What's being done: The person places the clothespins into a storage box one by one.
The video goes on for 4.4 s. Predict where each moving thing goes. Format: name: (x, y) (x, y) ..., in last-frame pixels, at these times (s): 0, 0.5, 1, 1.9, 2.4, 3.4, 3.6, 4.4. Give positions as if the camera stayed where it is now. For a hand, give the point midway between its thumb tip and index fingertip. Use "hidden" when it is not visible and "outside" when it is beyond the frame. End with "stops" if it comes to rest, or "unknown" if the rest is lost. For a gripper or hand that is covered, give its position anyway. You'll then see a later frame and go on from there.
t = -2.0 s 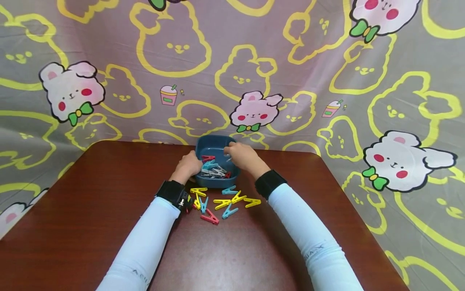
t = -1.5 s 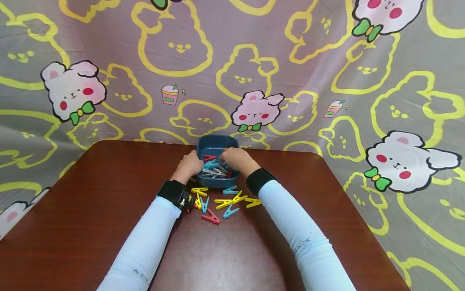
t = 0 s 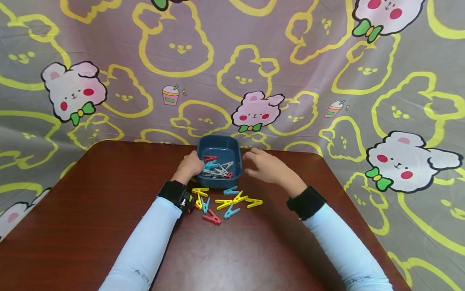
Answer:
yellow clothespin: (254, 202) (254, 202) (252, 203) (251, 206) (250, 206) (248, 172) (234, 155) (223, 159)
right hand: (244, 168) (252, 205) (249, 207) (248, 210) (248, 211) (245, 176) (231, 158) (224, 158)

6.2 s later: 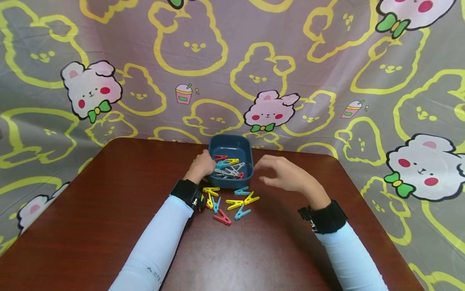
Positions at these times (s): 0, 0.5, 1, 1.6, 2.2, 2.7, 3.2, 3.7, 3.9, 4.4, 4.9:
yellow clothespin: (251, 199) (251, 199) (252, 200) (256, 198) (258, 197) (258, 198) (259, 198) (262, 197) (263, 191) (250, 148) (235, 150)
right hand: (255, 177) (251, 198) (251, 205) (257, 201) (258, 204) (258, 203) (259, 203) (261, 203) (263, 196) (248, 151) (234, 151)

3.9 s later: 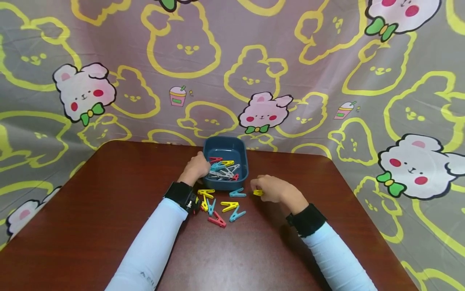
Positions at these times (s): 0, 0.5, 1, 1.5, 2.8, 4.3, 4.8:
yellow clothespin: (258, 192) (244, 149) (230, 151) (230, 157) (234, 161) stops
blue clothespin: (237, 193) (237, 193) (237, 193) (237, 193) (237, 193) (235, 194) (247, 200)
right hand: (257, 197) (243, 153) (229, 153) (230, 156) (236, 154) (237, 201) (248, 203)

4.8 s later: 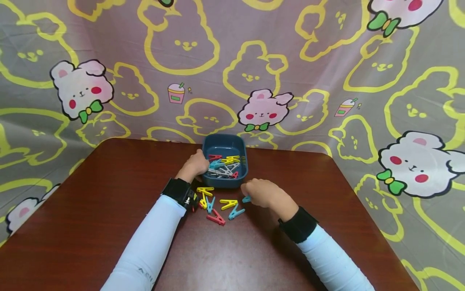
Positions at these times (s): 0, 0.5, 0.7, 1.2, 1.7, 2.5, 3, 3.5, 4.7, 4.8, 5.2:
blue clothespin: (246, 199) (249, 198) (247, 198) (247, 200) (249, 200) (255, 193) (252, 177) (235, 147) (228, 152) stops
right hand: (248, 201) (247, 204) (247, 204) (247, 205) (248, 205) (254, 199) (251, 181) (233, 150) (228, 153) stops

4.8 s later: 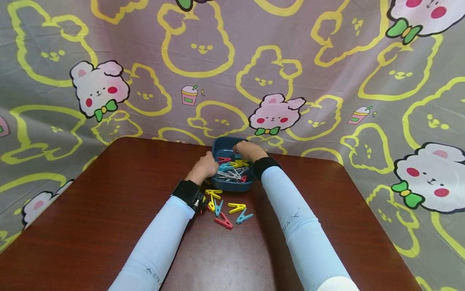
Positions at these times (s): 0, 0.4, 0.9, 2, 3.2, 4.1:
right hand: (238, 156) (237, 155) (239, 152) (241, 214) (243, 225) (244, 225)

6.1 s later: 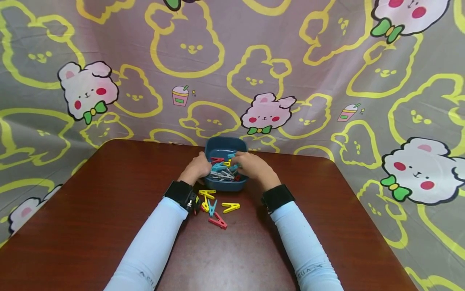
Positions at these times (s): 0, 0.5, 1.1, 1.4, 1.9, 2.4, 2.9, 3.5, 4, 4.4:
yellow clothespin: (231, 207) (231, 207) (231, 207) (231, 207) (231, 207) (229, 206) (229, 208) (230, 208) (232, 201) (235, 161)
right hand: (233, 169) (233, 169) (234, 166) (235, 160) (226, 199) (225, 211) (226, 212) (227, 213) (227, 206) (231, 164)

